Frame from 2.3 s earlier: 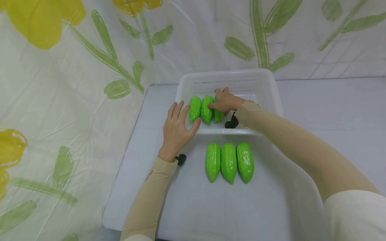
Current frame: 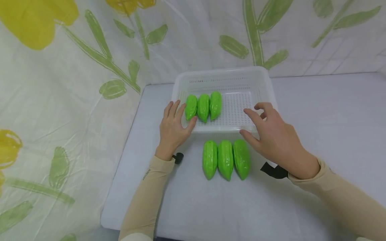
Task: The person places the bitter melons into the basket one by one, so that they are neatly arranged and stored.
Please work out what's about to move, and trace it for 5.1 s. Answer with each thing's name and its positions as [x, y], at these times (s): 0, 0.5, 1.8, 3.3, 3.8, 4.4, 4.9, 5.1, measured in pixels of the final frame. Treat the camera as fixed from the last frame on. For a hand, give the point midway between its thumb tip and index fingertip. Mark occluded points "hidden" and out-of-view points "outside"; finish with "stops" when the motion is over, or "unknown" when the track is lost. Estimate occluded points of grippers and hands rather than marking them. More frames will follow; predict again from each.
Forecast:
green bitter melon: [241, 159] [241, 159] [242, 156] [242, 152] [239, 150] [242, 124] [237, 105] [235, 99]
right hand: [241, 123] [239, 145] [232, 155] [231, 154] [229, 148] [232, 120] [228, 100] [227, 95]

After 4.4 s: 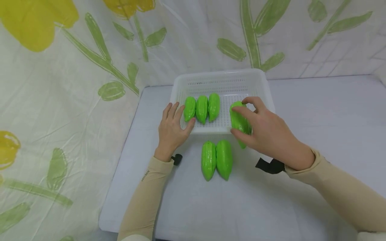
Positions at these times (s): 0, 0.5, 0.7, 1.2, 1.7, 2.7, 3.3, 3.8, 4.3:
green bitter melon: [240, 125] [235, 106] [233, 101] [228, 97] [225, 100] [224, 108] stops
right hand: [231, 121] [226, 101] [225, 96] [221, 90] [217, 93] [217, 104] [217, 101] [216, 97] [215, 94]

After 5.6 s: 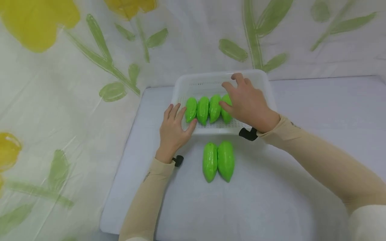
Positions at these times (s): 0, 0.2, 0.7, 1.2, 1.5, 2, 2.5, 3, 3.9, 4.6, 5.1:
green bitter melon: [226, 161] [226, 161] [226, 161] [226, 161] [226, 161] [226, 161] [225, 161] [226, 162] [227, 165] [231, 140] [233, 129]
right hand: [220, 95] [220, 100] [217, 122] [216, 147] [216, 150] [216, 154] [214, 156] [215, 157] [214, 160] [220, 135] [223, 124]

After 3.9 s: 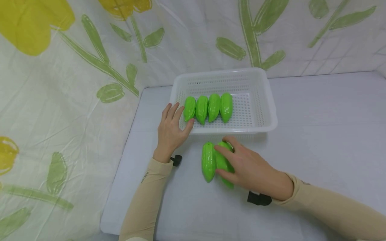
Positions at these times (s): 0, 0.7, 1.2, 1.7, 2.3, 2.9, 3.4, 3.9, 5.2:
green bitter melon: [226, 165] [229, 140] [230, 129] [234, 112] [236, 104] [238, 103] [239, 107] stops
right hand: [213, 160] [218, 135] [221, 124] [225, 108] [227, 96] [229, 96] [230, 100] [229, 102] [228, 96]

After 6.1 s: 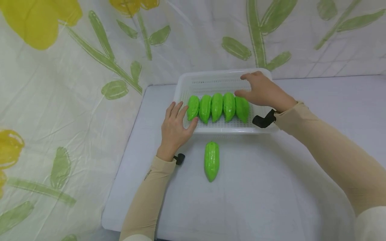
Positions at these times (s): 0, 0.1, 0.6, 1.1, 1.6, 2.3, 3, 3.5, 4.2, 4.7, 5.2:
left hand: [189, 113] [189, 113] [189, 112] [189, 113] [189, 113] [189, 112] [189, 111] [194, 119] [211, 148] [215, 152] [217, 153]
right hand: [236, 84] [235, 85] [241, 97] [253, 112] [256, 116] [253, 119] stops

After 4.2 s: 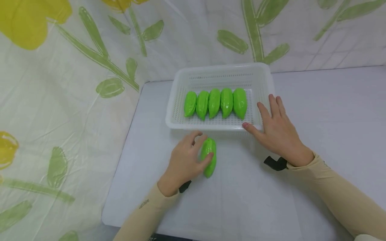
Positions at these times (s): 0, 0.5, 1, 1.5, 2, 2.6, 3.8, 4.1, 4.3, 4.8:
green bitter melon: [209, 157] [210, 158] [210, 158] [214, 159] [219, 153] [223, 116] [255, 93] [256, 96] [255, 100] [254, 104]
left hand: [207, 146] [212, 149] [213, 150] [216, 151] [222, 145] [224, 104] [259, 83] [261, 87] [262, 92] [260, 96]

